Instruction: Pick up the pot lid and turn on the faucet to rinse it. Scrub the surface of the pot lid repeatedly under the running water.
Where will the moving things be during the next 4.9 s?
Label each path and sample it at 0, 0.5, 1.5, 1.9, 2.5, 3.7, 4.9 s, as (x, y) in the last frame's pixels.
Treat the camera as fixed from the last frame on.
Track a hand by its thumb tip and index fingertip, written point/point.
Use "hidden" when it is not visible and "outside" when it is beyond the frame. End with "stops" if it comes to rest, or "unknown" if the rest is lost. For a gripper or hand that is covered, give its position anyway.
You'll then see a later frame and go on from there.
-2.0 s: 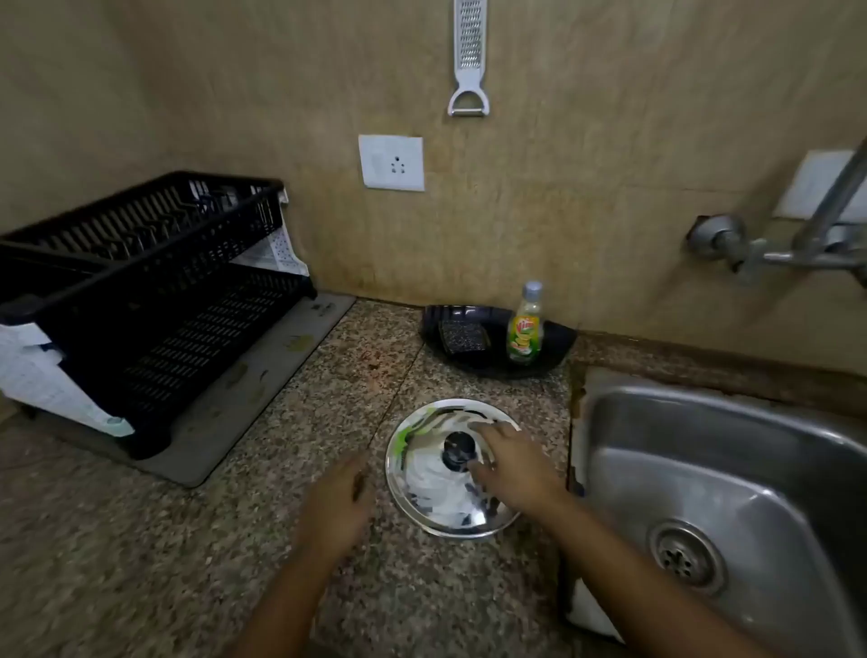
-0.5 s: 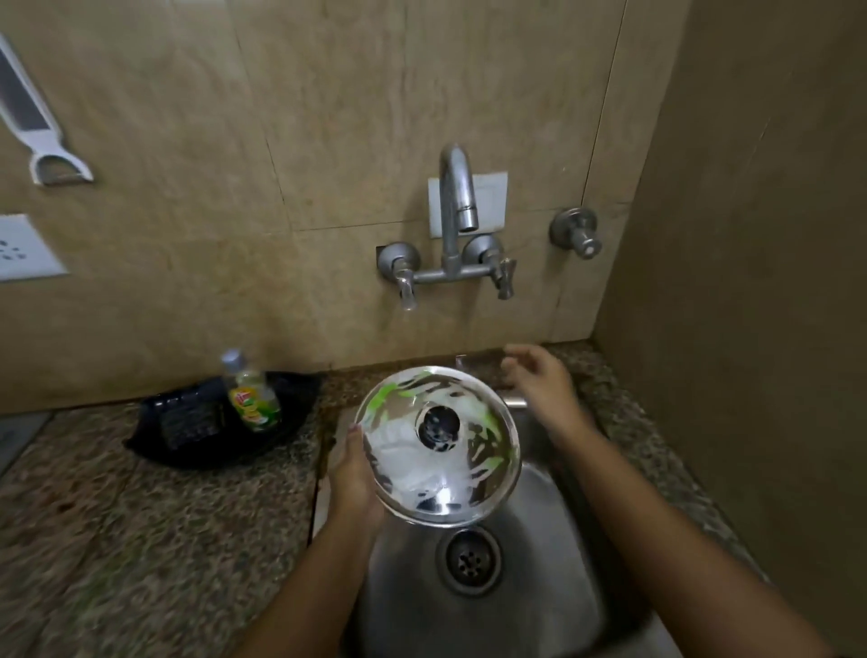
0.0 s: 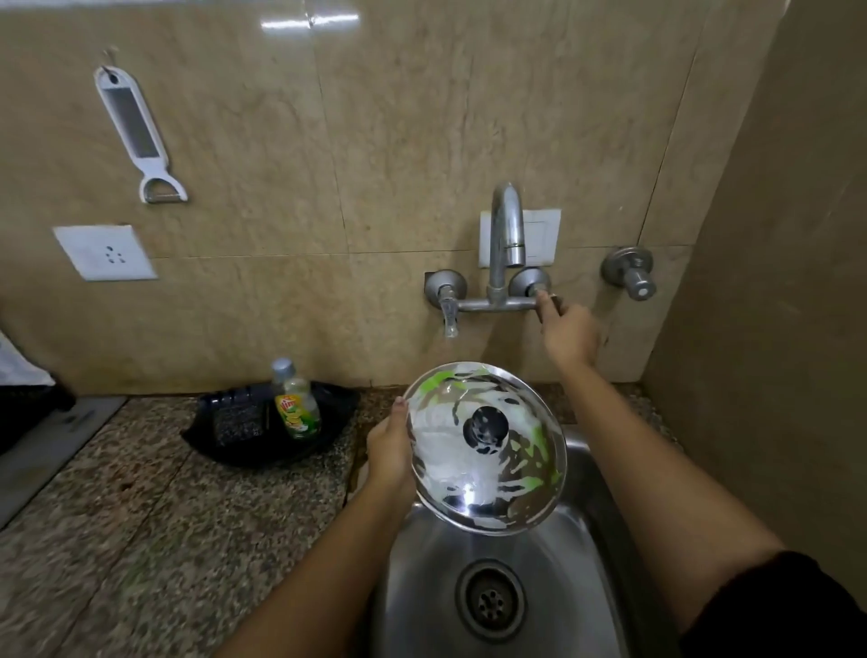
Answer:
steel pot lid with black knob: (485, 445) (491, 436) (523, 449) (524, 428) (489, 420) (518, 427) (519, 417)
left hand: (406, 399)/(430, 411) (413, 396)/(436, 409) (450, 396)/(474, 407) (449, 387)/(474, 394) (417, 386)/(437, 401) (446, 383)/(468, 397) (439, 387)/(463, 399)
right hand: (547, 288)/(540, 321) (539, 345)/(542, 333) (467, 421)/(465, 381) (472, 423)/(477, 402) (533, 451)/(524, 405) (501, 374)/(524, 358) (465, 452)/(444, 414)

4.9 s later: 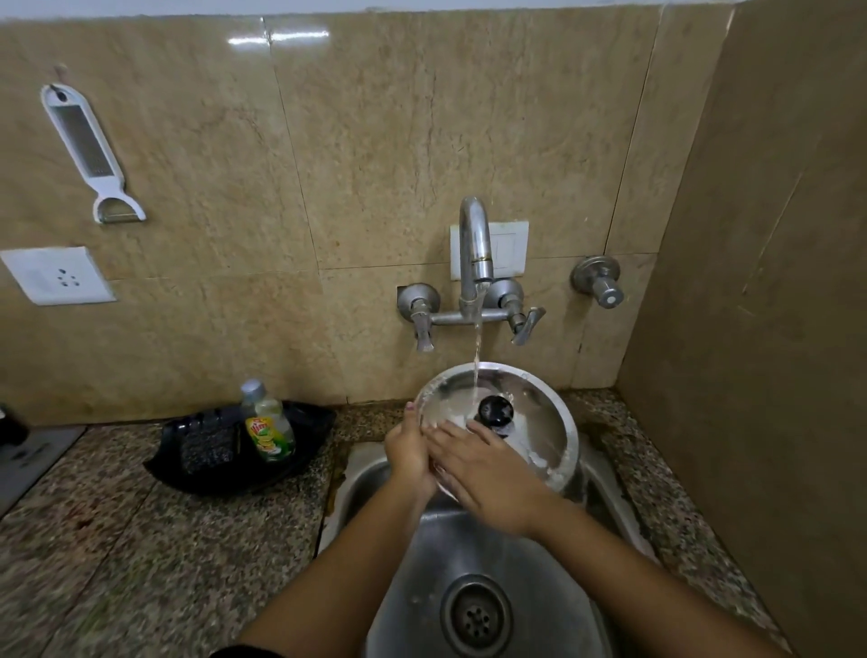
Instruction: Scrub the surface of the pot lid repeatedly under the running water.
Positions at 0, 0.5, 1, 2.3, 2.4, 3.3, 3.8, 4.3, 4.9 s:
steel pot lid with black knob: (496, 431) (479, 444) (488, 422) (448, 471) (446, 465) (486, 459) stops
left hand: (416, 404)/(440, 415) (401, 406)/(421, 422) (409, 393)/(434, 409) (376, 451)/(398, 457) (371, 453)/(400, 472) (405, 427)/(437, 442) (409, 430)/(440, 447) (407, 428)/(438, 450) (409, 422)/(433, 442)
right hand: (443, 471)/(421, 432) (488, 391)/(473, 373) (510, 386)/(502, 374) (514, 496)/(485, 466) (506, 469)/(489, 452) (472, 427)/(488, 392) (479, 430)/(486, 391) (479, 424)/(488, 384) (457, 416)/(468, 370)

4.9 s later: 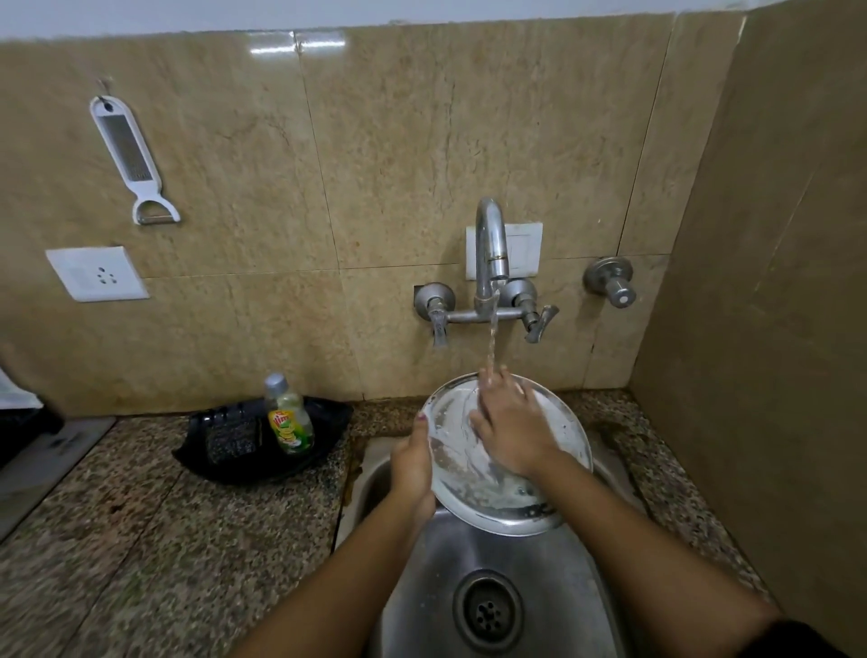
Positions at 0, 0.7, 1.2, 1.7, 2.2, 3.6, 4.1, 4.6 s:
steel pot lid with black knob: (504, 453) (509, 473) (504, 462) (491, 470) (508, 468) (498, 459) (508, 458) (498, 457)
left hand: (426, 413)/(449, 433) (468, 440)/(465, 430) (469, 420)/(469, 416) (460, 397)/(466, 411) (452, 394)/(468, 407) (466, 429)/(462, 421) (476, 420)/(472, 410) (457, 421)/(455, 414)
right hand: (472, 409)/(482, 365) (440, 393)/(449, 401) (433, 385)/(448, 399) (463, 359)/(481, 396) (534, 360)/(536, 393) (506, 380)/(516, 361) (464, 396)/(450, 384) (492, 384)/(483, 368)

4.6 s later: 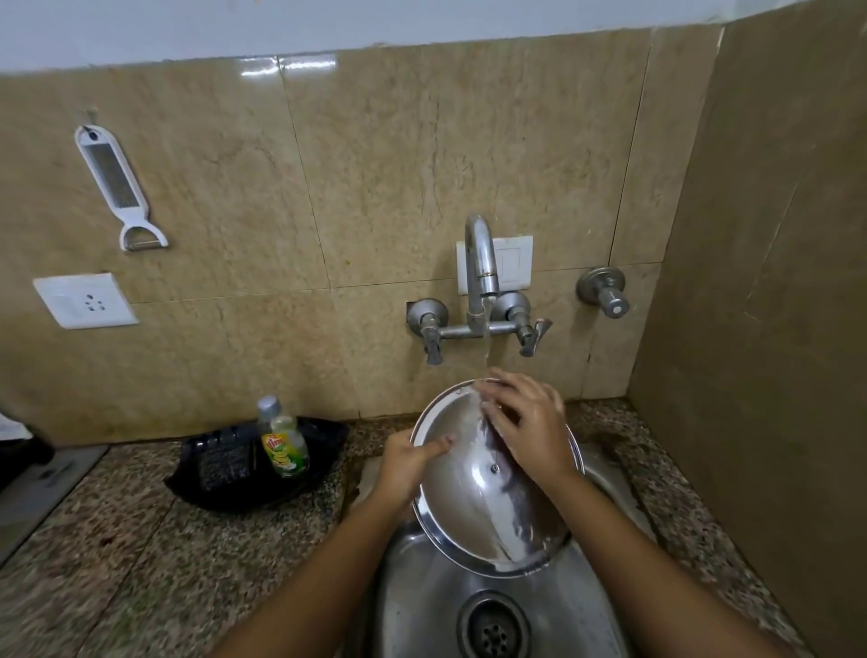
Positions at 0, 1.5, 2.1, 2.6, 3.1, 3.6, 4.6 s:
steel pot lid with black knob: (496, 476) (493, 449) (483, 459) (495, 465) (497, 487) (500, 483) (504, 473)
left hand: (453, 440)/(451, 432) (414, 410)/(441, 423) (402, 418)/(427, 435) (411, 421)/(438, 438) (447, 429)/(451, 443) (475, 426)/(476, 421) (464, 436)/(468, 439)
right hand: (488, 401)/(478, 385) (437, 474)/(428, 424) (442, 494)/(429, 440) (421, 472)/(413, 419) (538, 412)/(533, 393) (490, 391)/(484, 377) (515, 392)/(509, 386)

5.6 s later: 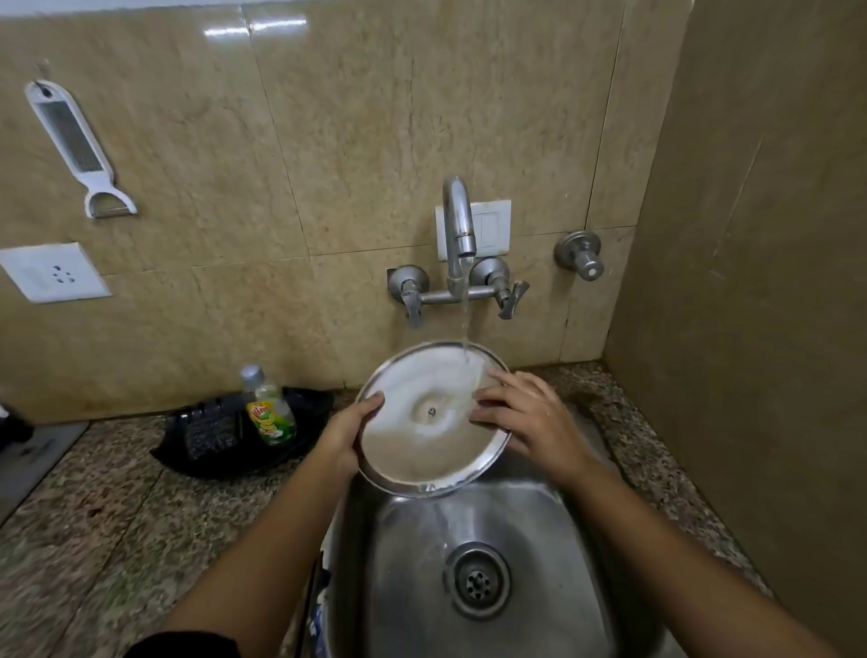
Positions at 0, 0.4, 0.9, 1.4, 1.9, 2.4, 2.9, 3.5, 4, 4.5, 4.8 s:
steel pot lid with black knob: (433, 417) (459, 420) (478, 424) (470, 393) (470, 415) (474, 435) (460, 403) (453, 395) (495, 412) (463, 449) (467, 419)
left hand: (386, 396)/(394, 405) (379, 377)/(414, 392) (416, 370)/(429, 387) (412, 361)/(420, 371) (416, 363)/(419, 384) (422, 369)/(430, 385) (392, 380)/(407, 390) (391, 409)/(411, 418) (429, 384)/(444, 403) (433, 380)/(431, 399) (410, 378)/(414, 398)
right hand: (489, 425)/(473, 411) (495, 374)/(497, 375) (499, 347)/(498, 349) (509, 333)/(502, 330) (506, 341)/(503, 338) (478, 351)/(469, 349) (512, 343)/(499, 346) (507, 386)/(504, 372) (558, 414)/(553, 408) (492, 380)/(485, 384) (504, 362)/(499, 365)

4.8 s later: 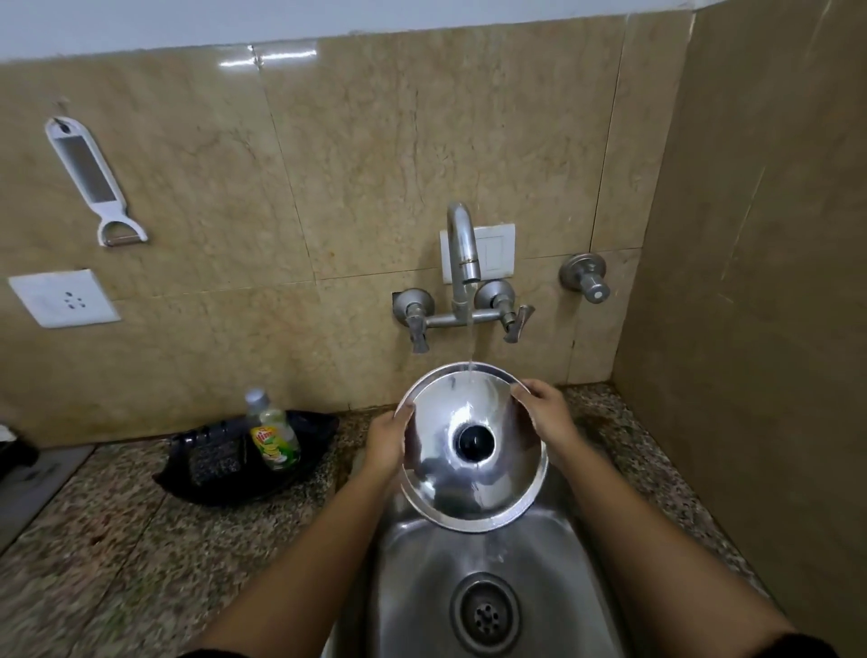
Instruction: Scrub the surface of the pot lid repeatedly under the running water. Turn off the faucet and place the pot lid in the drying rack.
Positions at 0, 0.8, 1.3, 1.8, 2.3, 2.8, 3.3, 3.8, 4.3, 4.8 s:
steel pot lid with black knob: (473, 445) (443, 446) (473, 452) (497, 462) (447, 443) (478, 438) (464, 430) (449, 432) (455, 433) (294, 408)
left hand: (414, 403)/(419, 423) (383, 422)/(394, 442) (410, 432)/(446, 458) (436, 421)/(452, 427) (381, 428)/(408, 435) (409, 416)/(422, 422) (394, 404)/(407, 420) (369, 412)/(387, 415) (364, 445)/(390, 438) (211, 433)/(236, 430)
right hand: (510, 386)/(504, 389) (524, 440)/(514, 396) (483, 413)/(480, 398) (535, 410)/(523, 376) (504, 451)/(487, 438) (518, 394)/(517, 373) (503, 324)/(510, 327) (511, 358)/(504, 352) (516, 395)/(497, 394) (373, 390)/(357, 381)

